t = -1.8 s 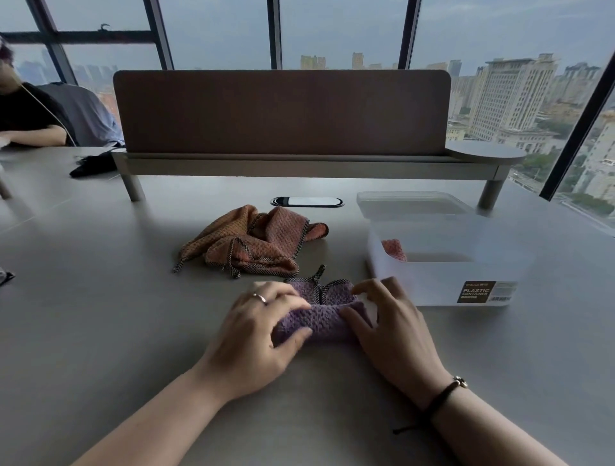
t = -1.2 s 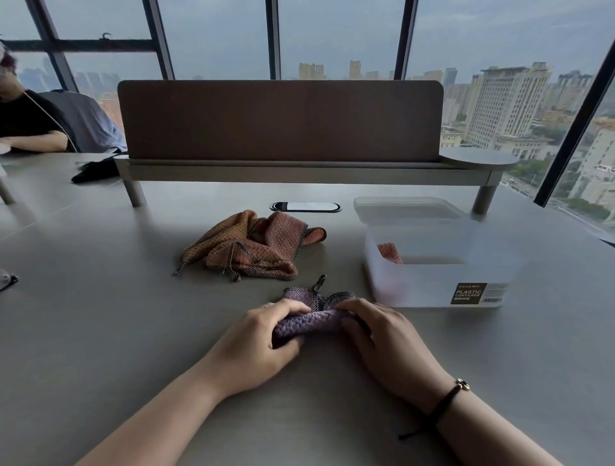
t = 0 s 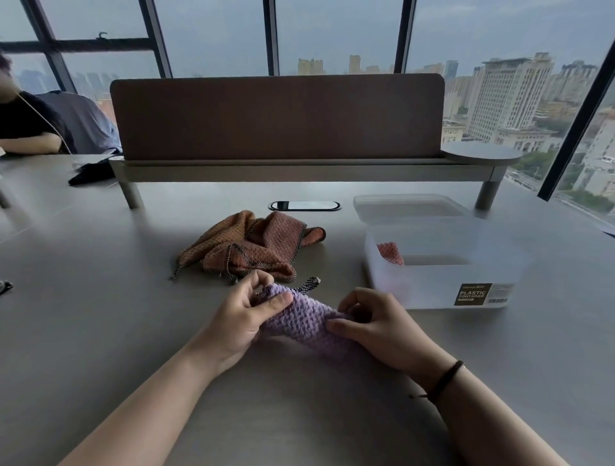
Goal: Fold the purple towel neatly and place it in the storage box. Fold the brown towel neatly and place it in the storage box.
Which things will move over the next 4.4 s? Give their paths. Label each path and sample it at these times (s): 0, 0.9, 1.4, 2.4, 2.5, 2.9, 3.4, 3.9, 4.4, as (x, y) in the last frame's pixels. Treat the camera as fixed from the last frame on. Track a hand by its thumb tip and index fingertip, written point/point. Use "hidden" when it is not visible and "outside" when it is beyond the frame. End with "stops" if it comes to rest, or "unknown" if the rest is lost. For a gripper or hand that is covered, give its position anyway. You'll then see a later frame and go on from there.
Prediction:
purple towel: (304, 319) (435, 220) (415, 260) (407, 255) stops
brown towel: (248, 260) (248, 260) (248, 260) (254, 259) (252, 255) (269, 260) (270, 258) (260, 337) (249, 341)
left hand: (294, 299)/(272, 291) (422, 175)/(396, 165) (387, 223)/(386, 214) (257, 276)/(265, 259) (262, 274)/(273, 263) (272, 271)/(263, 259) (227, 239)/(222, 229) (221, 269)/(223, 271) (199, 285)/(198, 276)
right hand: (325, 325)/(339, 322) (435, 222)/(434, 223) (432, 262)/(431, 270) (274, 282)/(286, 264) (273, 278)/(280, 271) (300, 266)/(286, 257) (311, 252)/(305, 250) (314, 265)/(308, 266) (324, 281)/(316, 279)

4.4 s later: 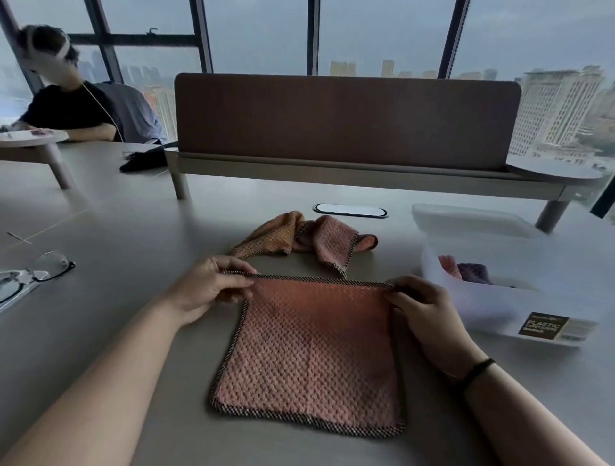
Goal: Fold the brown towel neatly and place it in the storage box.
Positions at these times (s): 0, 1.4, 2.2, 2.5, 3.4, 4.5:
brown towel: (311, 351) (327, 355) (333, 344) (337, 338) (328, 325) (342, 357)
left hand: (259, 286)/(257, 276) (328, 360)/(336, 307) (332, 363)/(320, 341) (320, 382)/(323, 361) (273, 327)/(278, 317) (344, 329)/(333, 290)
right hand: (385, 294)/(378, 291) (342, 360)/(344, 300) (330, 401)/(342, 381) (335, 364)/(348, 361) (378, 331)/(388, 321) (351, 388)/(333, 331)

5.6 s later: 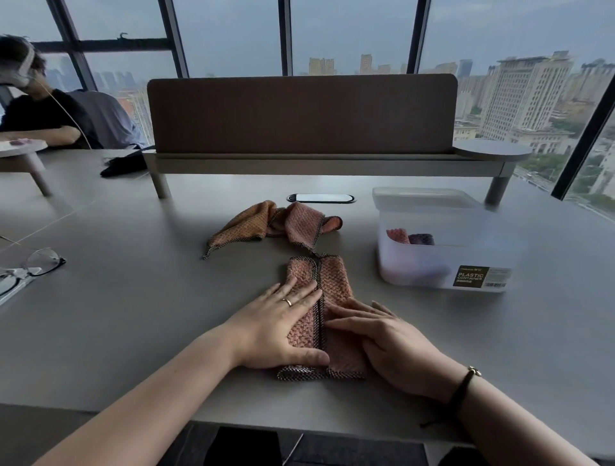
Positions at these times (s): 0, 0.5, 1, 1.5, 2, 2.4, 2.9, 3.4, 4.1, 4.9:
brown towel: (320, 317) (320, 316) (322, 305) (320, 301) (320, 301) (320, 300) (319, 297) (321, 290) (319, 288) (320, 278)
left hand: (325, 359)/(322, 288) (324, 325)/(320, 279) (300, 387)/(307, 340) (308, 313)/(310, 309) (309, 316)/(305, 310) (311, 331)/(313, 320) (314, 341)/(317, 316) (302, 311)/(303, 299) (303, 280)/(292, 284) (304, 300)/(314, 272)
right hand: (368, 340)/(322, 319) (352, 371)/(334, 352) (342, 326)/(366, 335) (339, 314)/(343, 303) (341, 322)/(349, 298) (337, 348)/(335, 327) (341, 321)/(333, 317) (339, 315)/(339, 307) (335, 283)/(346, 274) (339, 287)/(335, 280)

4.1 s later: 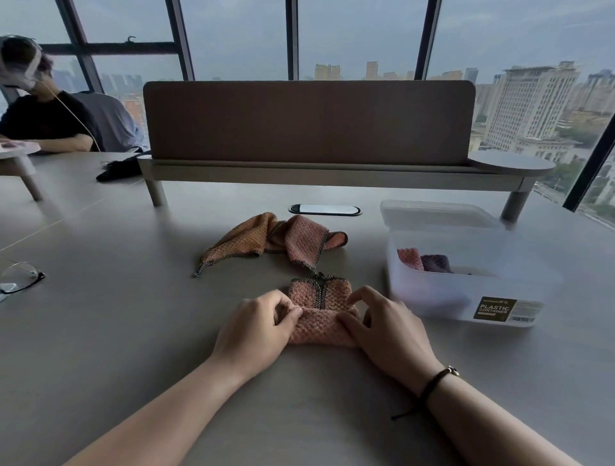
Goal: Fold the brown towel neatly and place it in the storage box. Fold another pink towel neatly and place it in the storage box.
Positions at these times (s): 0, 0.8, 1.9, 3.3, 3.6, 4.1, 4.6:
brown towel: (321, 315) (322, 304) (323, 322) (483, 261) (464, 271) (473, 269) (473, 269)
left hand: (302, 308)/(290, 312) (303, 332)/(316, 299) (306, 305)/(293, 305) (477, 227)/(494, 232) (467, 258)/(469, 260) (478, 243)/(480, 254) (314, 279)/(308, 268)
right hand: (339, 313)/(352, 301) (344, 319)/(339, 309) (341, 312)/(355, 311) (494, 256)/(501, 257) (483, 266)/(490, 274) (488, 247)/(490, 239) (314, 288)/(309, 279)

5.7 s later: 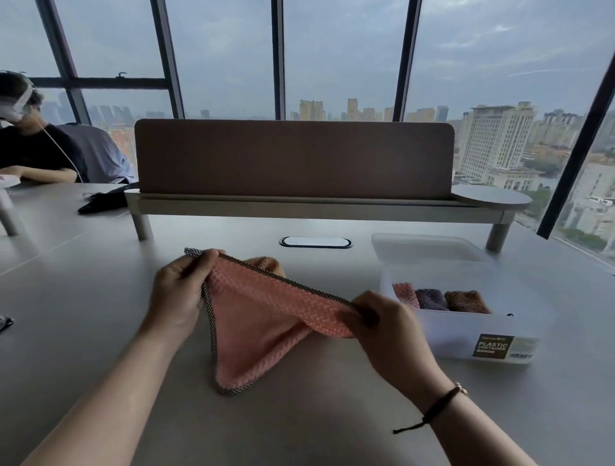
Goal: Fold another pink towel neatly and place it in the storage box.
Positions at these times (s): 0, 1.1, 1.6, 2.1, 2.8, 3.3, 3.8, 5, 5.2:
pink towel: (264, 315) (275, 385) (275, 401) (276, 398) (288, 379) (290, 375) (286, 365) (288, 348) (289, 352)
left hand: (215, 252)/(222, 262) (204, 304)/(207, 308) (210, 355)/(208, 341) (211, 348)/(222, 346) (294, 392)/(290, 324) (301, 373)/(285, 307) (287, 387)/(259, 385) (232, 347)/(232, 339) (239, 340)/(230, 339)
right hand: (337, 315)/(354, 320) (332, 329)/(327, 327) (345, 375)/(332, 369) (326, 362)/(337, 360) (296, 383)/(297, 330) (304, 372)/(302, 326) (288, 416)/(309, 403) (331, 357)/(340, 350) (331, 370)/(344, 362)

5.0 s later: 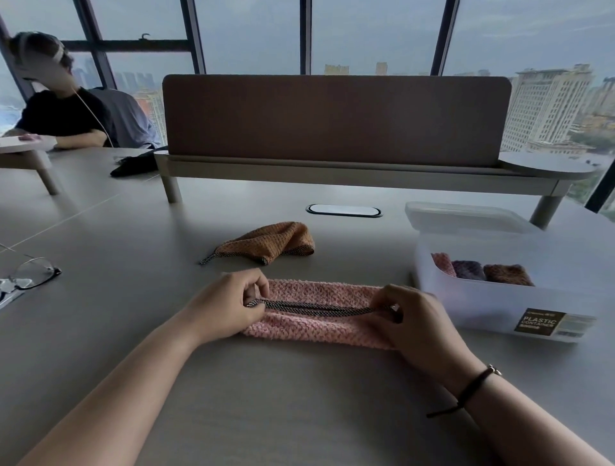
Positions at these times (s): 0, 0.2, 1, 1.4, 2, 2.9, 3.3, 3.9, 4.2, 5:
pink towel: (317, 311) (318, 314) (335, 329) (337, 328) (338, 329) (337, 314) (334, 311) (337, 310) stops
left hand: (264, 306)/(265, 298) (271, 299)/(263, 297) (329, 297)/(335, 275) (343, 353)/(329, 280) (336, 389)/(335, 299) (324, 332)/(321, 326) (324, 322)/(319, 327) (336, 368)/(349, 334) (329, 362)/(343, 325) (311, 320)/(310, 318)
right hand: (363, 321)/(374, 314) (364, 333)/(376, 326) (344, 354)/(339, 302) (345, 374)/(342, 300) (407, 358)/(349, 334) (361, 326)/(392, 343) (353, 323)/(362, 316) (346, 361)/(339, 334) (355, 345)/(340, 328) (368, 321)/(370, 317)

